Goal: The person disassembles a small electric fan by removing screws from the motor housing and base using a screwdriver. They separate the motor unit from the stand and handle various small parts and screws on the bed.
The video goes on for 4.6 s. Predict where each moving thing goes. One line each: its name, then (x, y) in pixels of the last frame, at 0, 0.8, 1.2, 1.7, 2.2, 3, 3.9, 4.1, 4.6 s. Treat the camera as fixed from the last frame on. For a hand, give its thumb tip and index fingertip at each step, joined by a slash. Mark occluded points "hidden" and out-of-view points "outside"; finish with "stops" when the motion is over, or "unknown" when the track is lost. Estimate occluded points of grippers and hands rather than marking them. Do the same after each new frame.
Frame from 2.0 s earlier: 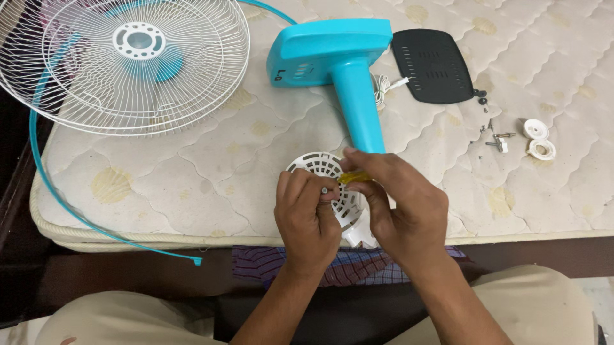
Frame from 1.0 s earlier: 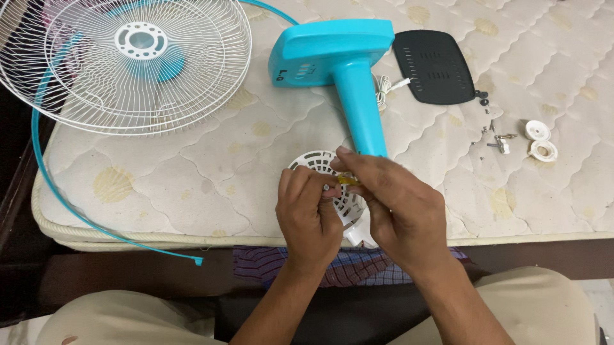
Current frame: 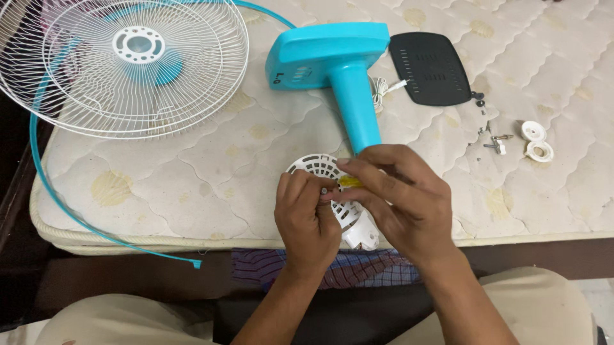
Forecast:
white fan motor housing: (324, 191) (324, 192) (324, 192) (324, 192) (324, 192) (328, 194) (336, 198) (339, 196) (341, 192)
yellow screwdriver: (349, 181) (344, 179) (349, 178) (354, 174) (351, 176) (358, 174) (360, 165) (356, 160) (358, 140)
left hand: (324, 191)/(334, 191) (321, 192)/(333, 192) (322, 189)/(333, 191) (323, 193)/(333, 196) (321, 195)/(330, 195) (329, 197)/(339, 194) (331, 186)/(339, 186) (330, 186)/(338, 185) (330, 160)/(333, 167)
right hand: (339, 192)/(343, 159) (355, 185)/(343, 168) (341, 183)/(345, 161) (351, 189)/(356, 163) (335, 183)/(350, 157) (355, 175)/(351, 145) (350, 168)/(358, 141) (350, 163)/(355, 133) (352, 150)/(358, 111)

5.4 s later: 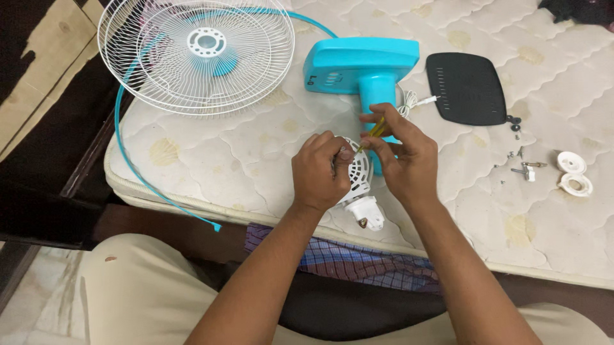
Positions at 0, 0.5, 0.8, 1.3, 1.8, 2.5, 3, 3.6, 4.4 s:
white fan motor housing: (351, 172) (352, 170) (353, 169) (354, 169) (358, 176) (357, 174) (357, 172) (362, 168) (337, 169)
yellow screwdriver: (375, 130) (370, 131) (374, 128) (363, 131) (372, 128) (372, 134) (407, 130) (545, 137) (472, 141)
left hand: (347, 149)/(345, 153) (343, 145)/(344, 150) (345, 149)/(345, 152) (348, 151)/(348, 150) (351, 156)/(351, 153) (348, 155)/(346, 156) (350, 153)/(351, 157) (354, 144)/(354, 151) (337, 160)/(343, 153)
right hand: (368, 140)/(374, 105) (360, 139)/(367, 115) (365, 137)/(373, 104) (364, 137)/(357, 113) (353, 136)/(371, 106) (355, 139)/(367, 115) (403, 125)/(432, 93) (531, 141)/(544, 146) (447, 134)/(446, 134)

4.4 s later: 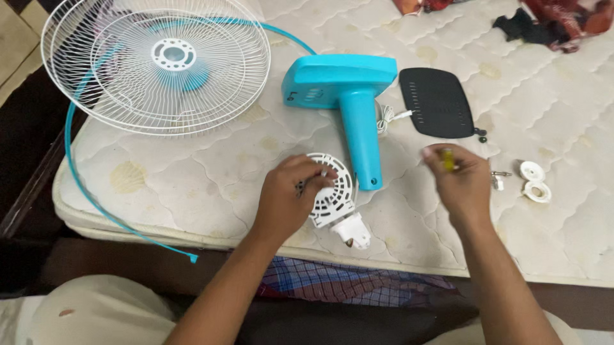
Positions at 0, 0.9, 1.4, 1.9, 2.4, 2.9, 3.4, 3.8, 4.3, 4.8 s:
white fan motor housing: (326, 192) (336, 204) (337, 206) (338, 205) (337, 206) (336, 206) (333, 209) (330, 206) (331, 194) (328, 192)
yellow screwdriver: (447, 160) (362, 220) (366, 220) (366, 219) (357, 221) (363, 220) (367, 218) (366, 204) (372, 204) (367, 204)
left hand: (326, 182)/(332, 175) (325, 205)/(348, 195) (318, 212)/(346, 179) (327, 208)/(333, 165) (325, 208)/(331, 161) (332, 221)/(337, 179) (324, 228)/(324, 201) (321, 222)/(331, 214) (323, 211)/(335, 198) (328, 210)/(333, 196)
right hand: (424, 154)/(424, 153) (357, 222)/(347, 207) (346, 221)/(351, 212) (344, 217)/(356, 219) (341, 218)/(353, 214) (342, 214)/(347, 213) (348, 215)/(346, 218) (352, 208)/(346, 201) (356, 203)/(349, 192) (351, 204)/(346, 193)

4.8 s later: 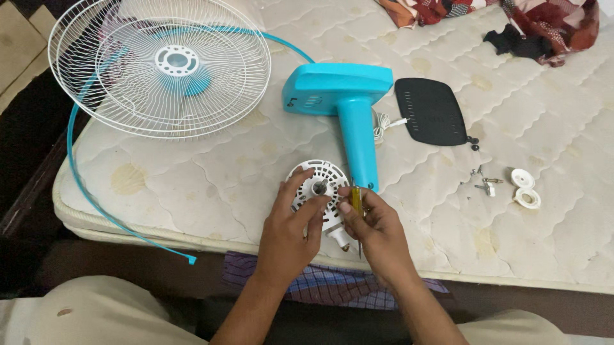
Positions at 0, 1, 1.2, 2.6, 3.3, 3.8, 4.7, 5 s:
yellow screwdriver: (357, 205) (353, 204) (352, 203) (347, 213) (347, 220) (356, 215) (367, 187) (397, 187)
left hand: (320, 211)/(325, 197) (312, 212)/(321, 199) (314, 210)/(321, 197) (319, 210)/(325, 206) (324, 207)/(330, 202) (335, 208)/(328, 202) (314, 178)/(308, 175) (319, 179)/(313, 173)
right hand: (342, 205)/(336, 195) (338, 207)/(334, 194) (338, 210)/(335, 196) (328, 217)/(335, 208) (325, 223)/(332, 206) (338, 214)/(338, 209) (352, 189)/(352, 189) (386, 183)/(379, 191)

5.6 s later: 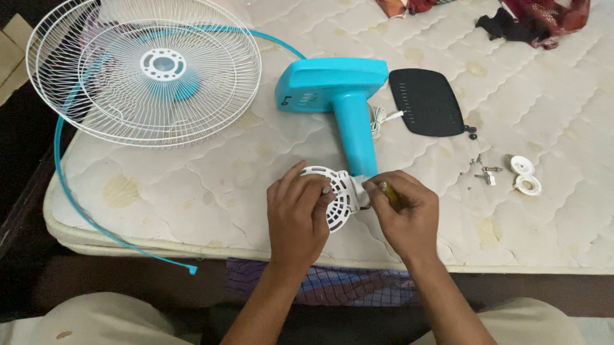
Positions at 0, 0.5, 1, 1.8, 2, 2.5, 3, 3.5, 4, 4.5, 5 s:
white fan motor housing: (326, 196) (320, 206) (317, 209) (317, 211) (315, 212) (317, 214) (320, 216) stops
yellow screwdriver: (390, 194) (383, 198) (383, 194) (360, 216) (359, 212) (351, 215) (361, 218) (375, 207) (363, 214) (354, 213) (360, 202)
left hand: (331, 192)/(328, 186) (318, 210)/(322, 206) (310, 214)/(319, 213) (314, 220)/(319, 215) (315, 219)/(321, 216) (334, 222)/(333, 221) (343, 224)/(342, 225) (346, 221)/(341, 217) (341, 221)/(338, 217) (335, 221)/(336, 223) (340, 226)/(338, 226)
right hand: (370, 187)/(368, 184) (362, 197)/(357, 187) (363, 190)/(354, 190) (342, 215)/(338, 202) (344, 215)/(342, 203) (354, 223)/(349, 212) (364, 226)/(350, 211) (353, 210)/(357, 211) (355, 219)/(351, 209) (351, 220)/(349, 209) (353, 213)/(357, 203)

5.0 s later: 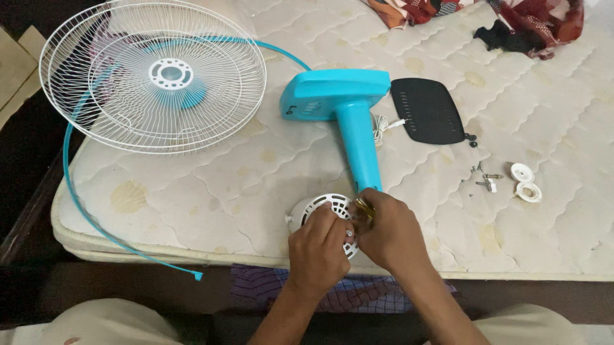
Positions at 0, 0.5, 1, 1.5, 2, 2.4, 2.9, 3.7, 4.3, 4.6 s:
yellow screwdriver: (365, 208) (399, 199) (366, 209) (362, 208) (349, 213) (354, 214) (353, 213) (355, 206) (355, 209) (353, 212)
left hand: (346, 231)/(344, 231) (322, 220)/(328, 221) (322, 220)/(327, 221) (325, 220)/(327, 220) (327, 219)/(326, 217) (328, 219)/(328, 218) (330, 221)/(332, 220) (328, 220)/(332, 222) (329, 221)/(330, 218) (333, 221)/(333, 218)
right hand: (357, 218)/(361, 209) (388, 192)/(384, 186) (370, 214)/(370, 187) (364, 214)/(366, 182) (348, 220)/(351, 194) (356, 223)/(352, 200) (348, 212)/(357, 190) (368, 211)/(357, 188) (344, 221)/(351, 187) (341, 217)/(348, 188)

